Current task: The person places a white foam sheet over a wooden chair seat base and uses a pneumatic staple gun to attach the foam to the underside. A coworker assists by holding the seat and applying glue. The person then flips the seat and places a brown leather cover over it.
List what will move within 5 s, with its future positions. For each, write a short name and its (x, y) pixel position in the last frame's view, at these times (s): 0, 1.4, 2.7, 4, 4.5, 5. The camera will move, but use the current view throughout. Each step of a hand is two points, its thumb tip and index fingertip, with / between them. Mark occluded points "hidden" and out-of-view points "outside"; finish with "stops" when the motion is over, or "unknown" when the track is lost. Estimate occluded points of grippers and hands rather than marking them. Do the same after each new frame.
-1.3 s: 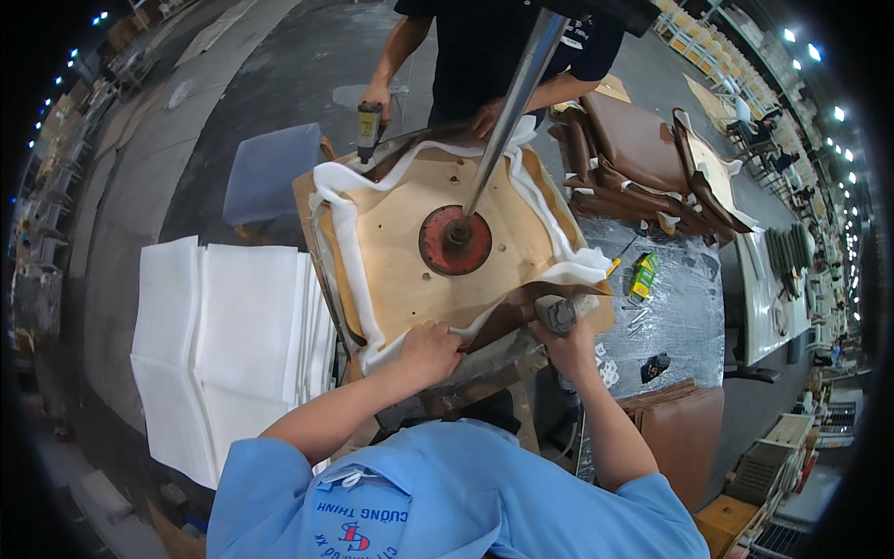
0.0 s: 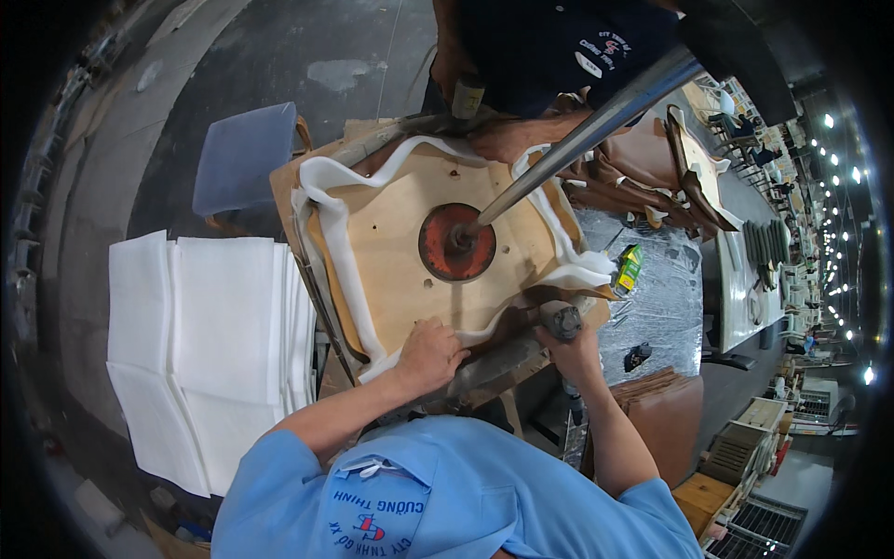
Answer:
grey pneumatic staple gun: (559, 324) (498, 345) (558, 333) (556, 313) stops
left hand: (467, 357)/(454, 358) (466, 335)/(456, 340) (504, 311)/(491, 301) (515, 307)/(508, 308) stops
right hand: (539, 330)/(551, 314) (478, 355)/(486, 349) (540, 340)/(544, 327) (543, 322)/(545, 319) stops

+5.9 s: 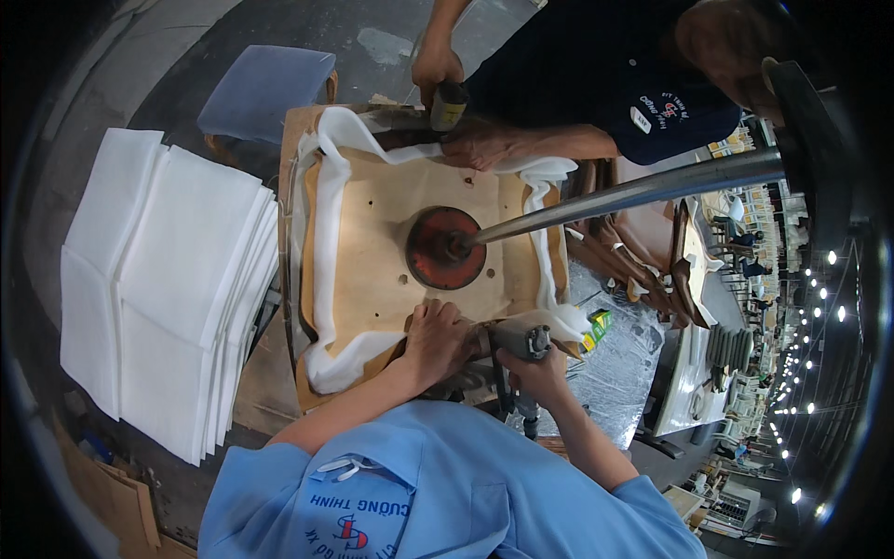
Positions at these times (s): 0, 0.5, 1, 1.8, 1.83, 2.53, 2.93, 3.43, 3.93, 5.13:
grey pneumatic staple gun: (518, 347) (508, 349) (510, 351) (505, 359) (505, 358) (501, 353) (496, 373) (501, 369) (494, 362) (507, 358)
left hand: (468, 339)/(464, 332) (472, 335)/(462, 337) (455, 334)/(449, 333) (461, 342)/(459, 338) (460, 341)/(458, 338) (457, 328)/(452, 329) (443, 347)/(440, 332) (457, 346)/(450, 335) stops
right hand: (499, 354)/(504, 350) (493, 358)/(496, 347) (490, 358)/(495, 351) (488, 368)/(490, 360) (487, 367)/(490, 359) (481, 366)/(489, 350) (477, 380)/(486, 364) (483, 374)/(492, 362) (476, 368)/(481, 362) (484, 362)/(491, 356)

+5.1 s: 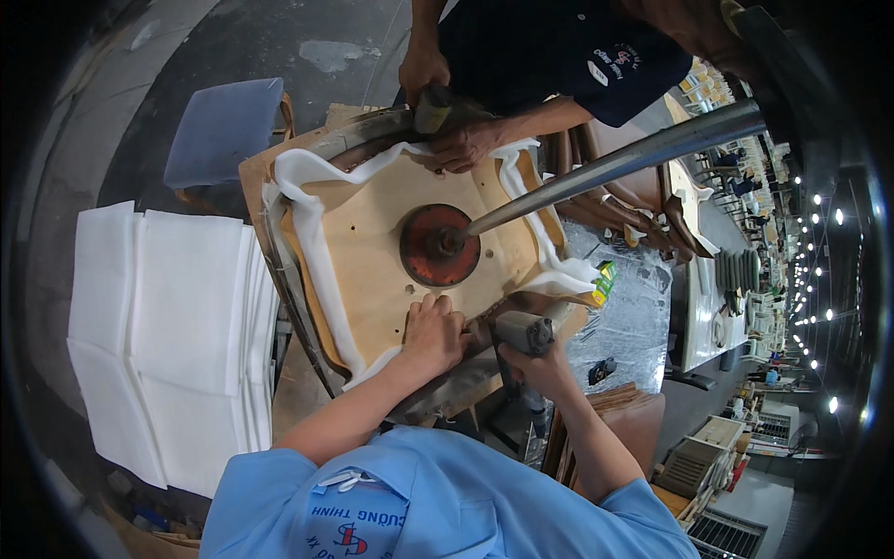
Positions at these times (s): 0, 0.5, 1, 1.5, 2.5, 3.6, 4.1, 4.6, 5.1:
grey pneumatic staple gun: (521, 338) (509, 343) (514, 340) (506, 347) (497, 349) (487, 349) (484, 355) (521, 403) (518, 425)
left hand: (466, 335)/(459, 329) (469, 330)/(464, 327) (461, 330)/(459, 326) (465, 330)/(461, 329) (457, 333)/(456, 330) (451, 319)/(451, 318) (444, 434)/(452, 424) (460, 417)/(470, 384) (464, 399)/(487, 350)
right hand: (500, 347)/(506, 339) (492, 356)/(498, 349) (493, 350)/(499, 340) (487, 357)/(492, 348) (478, 361)/(485, 349) (465, 360)/(474, 353) (463, 365)/(472, 358) (495, 409)/(520, 378) (496, 432)/(514, 406)

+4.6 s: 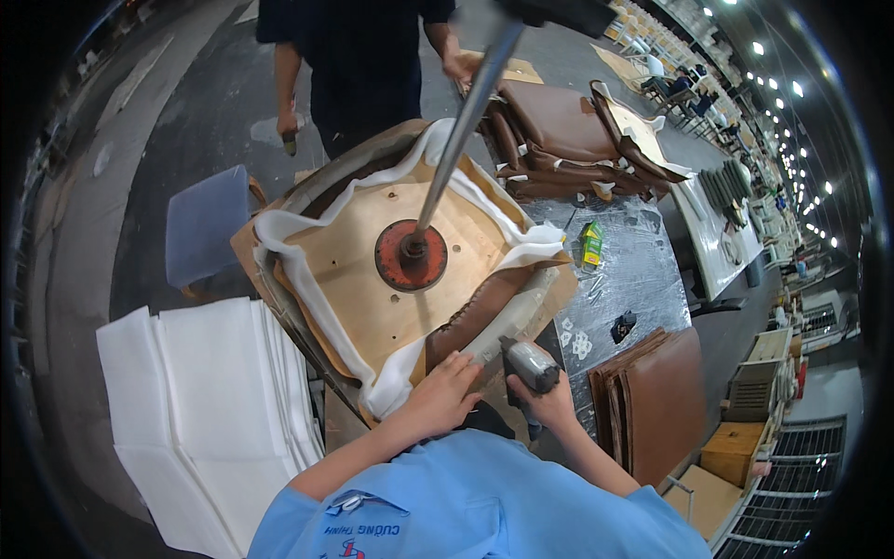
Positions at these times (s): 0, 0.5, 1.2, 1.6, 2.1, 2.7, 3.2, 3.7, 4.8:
grey pneumatic staple gun: (531, 369) (543, 395) (579, 376) (566, 385) (566, 390) (569, 363) (510, 310) (482, 306) (492, 285)
wooden chair seat with foam and brown leather cover: (411, 263) (403, 264) (397, 260) (393, 260) (388, 259) (399, 259) (403, 271) (408, 268) (406, 263)
left hand: (479, 399)/(479, 366) (484, 386)/(487, 334) (373, 341)/(338, 320) (375, 338)/(341, 316) (382, 345)/(348, 327) (448, 363)/(419, 347) (471, 398)/(470, 384) (336, 360)/(363, 369) (355, 357)/(385, 372)
right hand: (507, 381)/(524, 347) (522, 407)/(534, 379) (562, 390)/(570, 365) (550, 397)/(558, 365) (550, 403)/(559, 372) (552, 381)/(558, 352) (499, 327)/(498, 307) (460, 299)/(468, 290) (415, 389)/(438, 370)

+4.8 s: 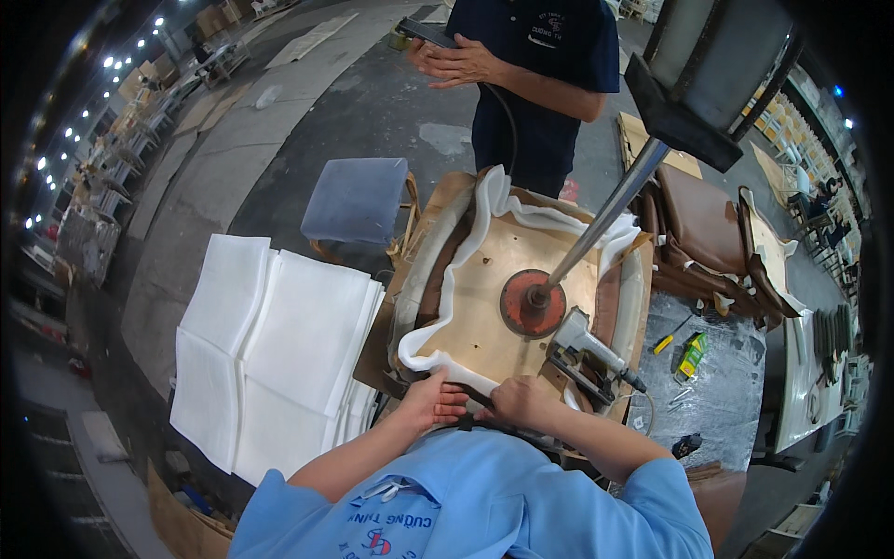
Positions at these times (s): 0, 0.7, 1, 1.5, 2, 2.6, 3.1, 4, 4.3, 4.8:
grey pneumatic staple gun: (587, 355) (587, 355) (581, 351) (578, 351) (577, 349) (613, 349) (589, 451) (562, 436) stops
left hand: (443, 365)/(461, 390) (451, 379)/(459, 406) (450, 375)/(461, 401) (449, 375)/(462, 399) (449, 375)/(461, 401) (449, 375)/(463, 399) (460, 378)/(472, 404) (477, 398)/(483, 415) (480, 401)/(485, 416) (488, 429)/(493, 421)
right hand: (480, 415)/(507, 409) (492, 418)/(506, 415) (580, 357)/(587, 345) (585, 359)/(589, 333) (580, 356)/(587, 331) (606, 361)/(617, 332) (574, 462)/(592, 432) (541, 447)/(565, 419) stops

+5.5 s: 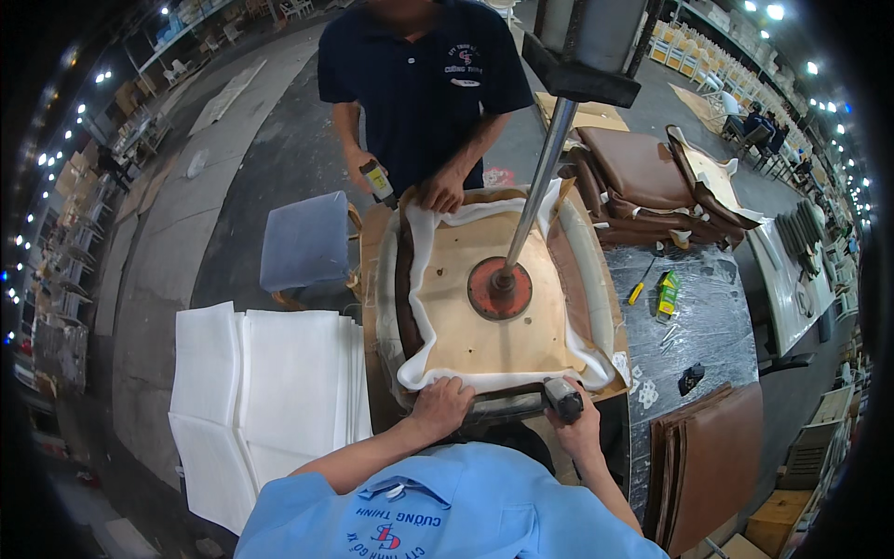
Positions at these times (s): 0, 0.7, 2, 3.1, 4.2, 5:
grey pneumatic staple gun: (560, 401) (580, 406) (582, 372) (577, 370) (568, 388) (573, 387)
left hand: (471, 402)/(466, 397) (535, 387)/(536, 378) (551, 373)/(545, 369) (550, 369)/(544, 369) (491, 390)/(485, 379) (500, 395)/(493, 389)
right hand: (547, 412)/(564, 378) (563, 417)/(578, 383) (566, 378)/(574, 377) (564, 372)/(569, 374) (550, 398)/(567, 369) (555, 393)/(575, 362)

